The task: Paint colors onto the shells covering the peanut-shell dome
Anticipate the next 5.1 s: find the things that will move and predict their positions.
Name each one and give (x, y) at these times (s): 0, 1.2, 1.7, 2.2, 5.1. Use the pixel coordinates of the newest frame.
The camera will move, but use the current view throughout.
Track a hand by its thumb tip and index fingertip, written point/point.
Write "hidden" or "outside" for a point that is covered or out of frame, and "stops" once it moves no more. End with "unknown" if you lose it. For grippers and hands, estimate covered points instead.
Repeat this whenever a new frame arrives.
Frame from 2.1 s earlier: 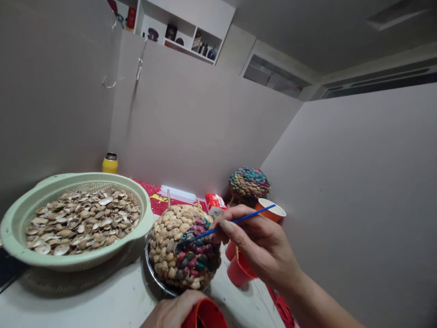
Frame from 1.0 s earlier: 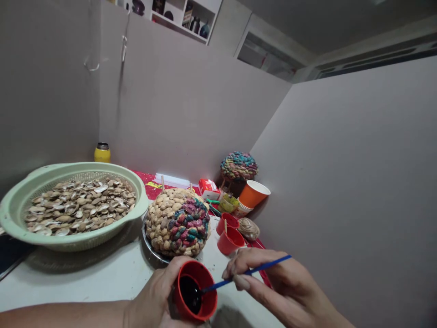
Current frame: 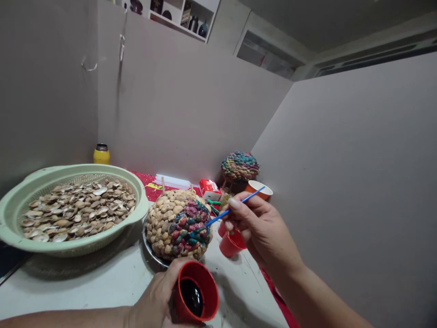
blue paintbrush: (229, 211) (222, 197) (226, 192) (305, 224) (252, 239)
red cup of dark paint: (196, 292) hidden hidden (196, 290) (265, 271)
right hand: (229, 200)/(231, 207) (213, 193)/(216, 200) (220, 187)/(223, 193) (292, 217)/(288, 225) (263, 231)/(234, 213)

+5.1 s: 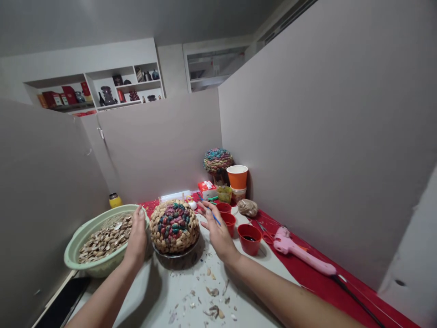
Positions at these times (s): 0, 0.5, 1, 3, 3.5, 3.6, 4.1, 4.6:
blue paintbrush: (212, 215) (210, 213) (211, 210) (213, 209) (212, 206) (212, 206) (217, 207) (224, 233)
right hand: (209, 207)/(201, 203) (209, 205)/(201, 205) (209, 203)/(201, 202) (211, 201)/(204, 201) (211, 200)/(205, 200) (212, 200)/(205, 200) (211, 208)/(206, 199) (216, 231)/(208, 224)

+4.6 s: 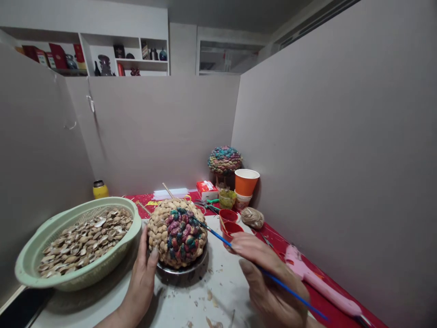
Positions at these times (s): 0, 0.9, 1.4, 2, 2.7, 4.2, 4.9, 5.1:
blue paintbrush: (263, 271) (383, 225) (264, 230) (276, 224) (235, 218) (241, 231) (245, 225) (249, 226)
left hand: (153, 246)/(145, 227) (154, 237)/(144, 223) (156, 237)/(146, 222) (154, 239)/(145, 221) (154, 243)/(146, 224) stops
right hand: (243, 261)/(236, 252) (341, 214)/(333, 219) (261, 230)/(267, 242) (270, 214)/(273, 225) (234, 210)/(231, 220) (229, 229)/(225, 235) (238, 221)/(234, 223) (241, 224)/(238, 223)

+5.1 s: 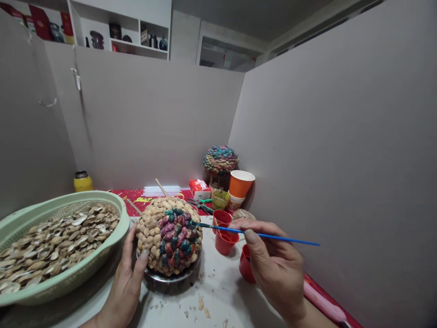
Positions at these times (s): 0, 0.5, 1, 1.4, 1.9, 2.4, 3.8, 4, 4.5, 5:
blue paintbrush: (256, 234) (256, 236) (257, 235) (258, 238) (305, 210) (244, 215) (256, 213) (255, 224) (253, 229) (260, 229)
left hand: (140, 247)/(133, 226) (140, 248)/(134, 226) (140, 246)/(132, 225) (140, 242)/(131, 223) (143, 240)/(133, 220) stops
right hand: (246, 232)/(242, 230) (245, 235)/(246, 232) (243, 232)/(243, 232) (244, 234)/(244, 236) (286, 204)/(280, 209) (243, 211)/(241, 217) (255, 208)/(250, 214) (246, 220)/(242, 225) (244, 226)/(239, 231) (250, 226)/(249, 230)

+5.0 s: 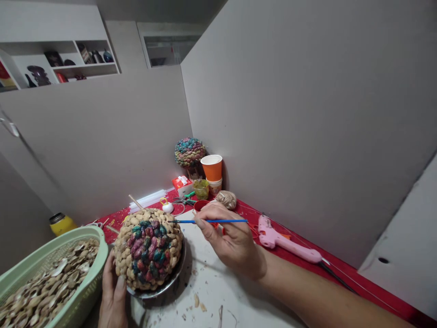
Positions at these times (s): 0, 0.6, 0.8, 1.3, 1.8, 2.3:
blue paintbrush: (207, 221) (207, 224) (204, 226) (205, 231) (200, 230) (205, 227)
right hand: (199, 221)/(197, 227) (200, 224)/(194, 227) (196, 225)/(191, 230) (199, 232)/(195, 239) (195, 231)/(188, 235) (201, 227)/(195, 235)

